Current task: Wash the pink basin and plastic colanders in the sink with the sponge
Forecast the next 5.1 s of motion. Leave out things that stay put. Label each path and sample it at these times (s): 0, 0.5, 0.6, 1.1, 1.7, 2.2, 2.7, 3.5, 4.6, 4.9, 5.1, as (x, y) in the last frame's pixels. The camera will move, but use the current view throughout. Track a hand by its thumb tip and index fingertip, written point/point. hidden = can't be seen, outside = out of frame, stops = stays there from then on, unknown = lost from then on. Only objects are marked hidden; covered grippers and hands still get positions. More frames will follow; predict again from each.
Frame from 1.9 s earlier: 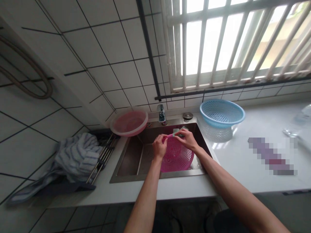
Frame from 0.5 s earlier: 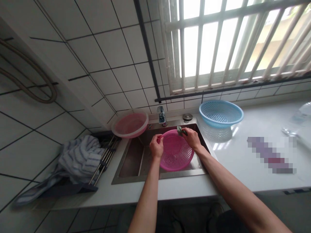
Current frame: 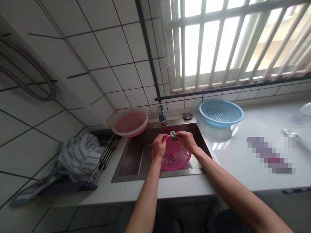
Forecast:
green sponge cloth: (173, 136) (172, 136) (172, 136) (179, 132) (172, 136) (180, 131) (173, 137) (178, 131) (178, 132) (173, 135) (176, 134)
left hand: (167, 138)/(169, 137) (169, 138)/(171, 137) (167, 138)/(169, 136) (161, 139)/(160, 134) (168, 139)/(171, 137) (165, 140)/(164, 133) (169, 140)/(172, 138) (165, 139)/(166, 135) (164, 138)/(165, 136) (169, 139)/(171, 136) (167, 138)/(169, 135)
right hand: (176, 137)/(174, 137) (176, 137)/(174, 136) (176, 137)/(173, 136) (182, 133)/(180, 131) (175, 137)/(174, 137) (184, 133)/(182, 132) (177, 138)/(175, 137) (183, 133)/(180, 132) (183, 134)/(180, 132) (177, 137)/(175, 137) (178, 136)/(176, 135)

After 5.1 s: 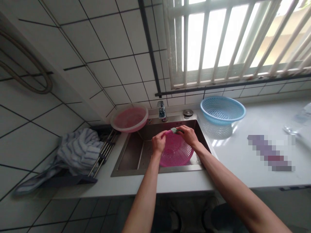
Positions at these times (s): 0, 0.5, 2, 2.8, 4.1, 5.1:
pink plastic colander: (175, 149) (172, 141) (175, 144) (171, 141) (177, 146) (177, 140)
green sponge cloth: (175, 131) (182, 127) (181, 128) (182, 128) (177, 128) (185, 130)
left hand: (166, 134)/(168, 131) (159, 132)/(159, 131) (161, 135)/(162, 132) (157, 133)/(158, 130) (167, 136)/(164, 129) (164, 136)/(167, 137)
right hand: (178, 132)/(175, 131) (183, 129)/(182, 127) (183, 129)/(181, 127) (183, 129)/(182, 127) (181, 129)/(179, 128) (190, 124)/(187, 125)

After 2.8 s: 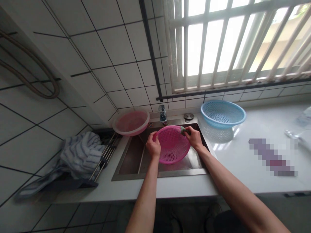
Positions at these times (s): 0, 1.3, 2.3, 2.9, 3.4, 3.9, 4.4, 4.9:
pink plastic colander: (173, 144) (179, 149) (178, 143) (183, 145) (183, 145) (182, 145) (178, 140) (175, 138)
green sponge cloth: (183, 131) (178, 131) (187, 133) (166, 141) (172, 132) (169, 136) (171, 152) (175, 154)
left hand: (159, 136)/(159, 133) (168, 139)/(165, 132) (165, 139)/(168, 140) (165, 135)/(170, 136) (168, 136)/(170, 133) (169, 136)/(170, 133) (166, 135)/(166, 131) (166, 135)/(164, 128)
right hand: (184, 132)/(183, 130) (183, 132)/(180, 131) (191, 127)/(188, 128) (166, 144)/(166, 144) (172, 133)/(171, 132) (168, 137)/(167, 137) (171, 152)/(171, 151) (176, 156)/(176, 154)

